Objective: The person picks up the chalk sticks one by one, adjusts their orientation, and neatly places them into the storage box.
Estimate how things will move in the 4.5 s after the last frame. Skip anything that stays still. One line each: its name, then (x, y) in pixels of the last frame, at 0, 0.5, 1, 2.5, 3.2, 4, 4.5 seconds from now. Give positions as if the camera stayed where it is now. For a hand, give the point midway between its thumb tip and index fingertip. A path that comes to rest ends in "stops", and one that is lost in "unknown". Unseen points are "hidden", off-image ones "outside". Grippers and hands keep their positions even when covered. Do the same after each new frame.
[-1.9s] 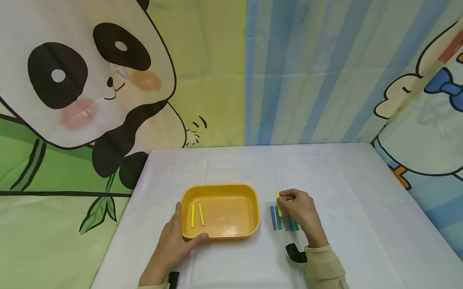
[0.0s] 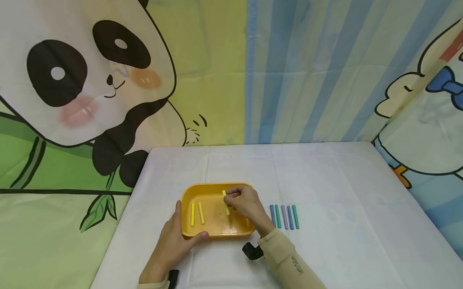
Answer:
yellow chalk stick: (226, 203) (217, 207) (209, 209) stops
right hand: (222, 198) (213, 204) (205, 206) (203, 211) (207, 212) (214, 205) (218, 200)

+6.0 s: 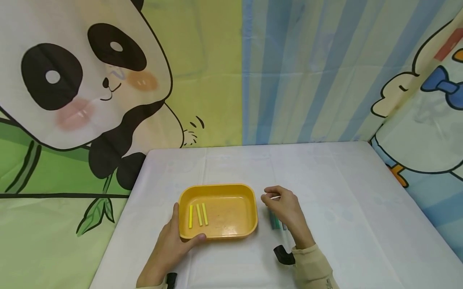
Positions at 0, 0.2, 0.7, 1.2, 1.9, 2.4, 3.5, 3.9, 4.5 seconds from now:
green chalk stick: (294, 218) (294, 218) (294, 218) (294, 218) (294, 217) (294, 217) (283, 204) (275, 199) (253, 199)
right hand: (261, 195) (269, 195) (285, 200) (296, 208) (292, 212) (293, 212) (282, 198) (273, 193) (249, 193)

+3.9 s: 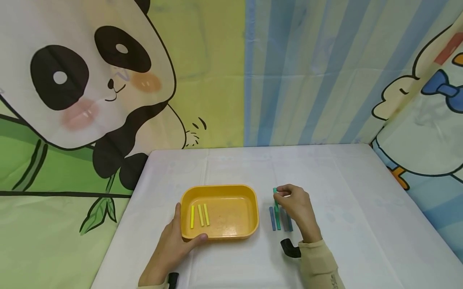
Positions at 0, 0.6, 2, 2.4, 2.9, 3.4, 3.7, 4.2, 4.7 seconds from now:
green chalk stick: (276, 200) (255, 199) (225, 206) (220, 209) (216, 211) (213, 213) stops
right hand: (274, 194) (251, 193) (221, 202) (215, 205) (211, 207) (207, 209) stops

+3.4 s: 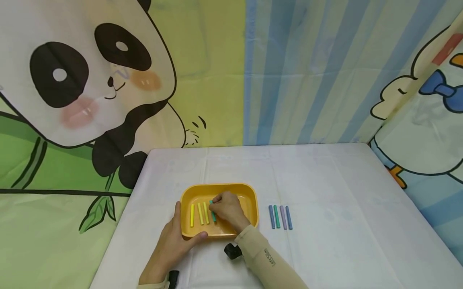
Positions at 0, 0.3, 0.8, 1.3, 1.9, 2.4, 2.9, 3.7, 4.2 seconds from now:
right hand: (207, 208) (206, 209) (206, 210) (207, 210) (208, 205) (216, 198) (225, 194) (255, 187) (270, 190)

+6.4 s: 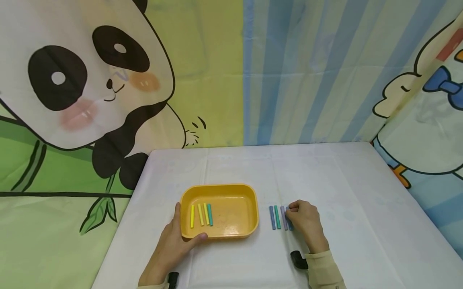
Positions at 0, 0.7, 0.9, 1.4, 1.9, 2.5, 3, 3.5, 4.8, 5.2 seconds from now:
blue chalk stick: (289, 218) (290, 218) (291, 217) (287, 210) (276, 203) (260, 199) (246, 200) (234, 203) (217, 211) (215, 213)
right hand: (288, 212) (289, 212) (289, 211) (286, 203) (274, 196) (258, 190) (244, 192) (231, 195) (213, 205) (210, 207)

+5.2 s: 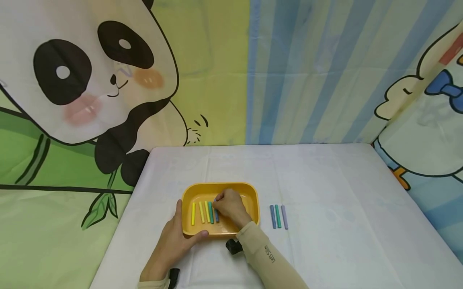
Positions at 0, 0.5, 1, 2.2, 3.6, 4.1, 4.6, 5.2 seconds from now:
right hand: (212, 205) (212, 205) (213, 205) (214, 204) (227, 194) (241, 193) (255, 194) (278, 197)

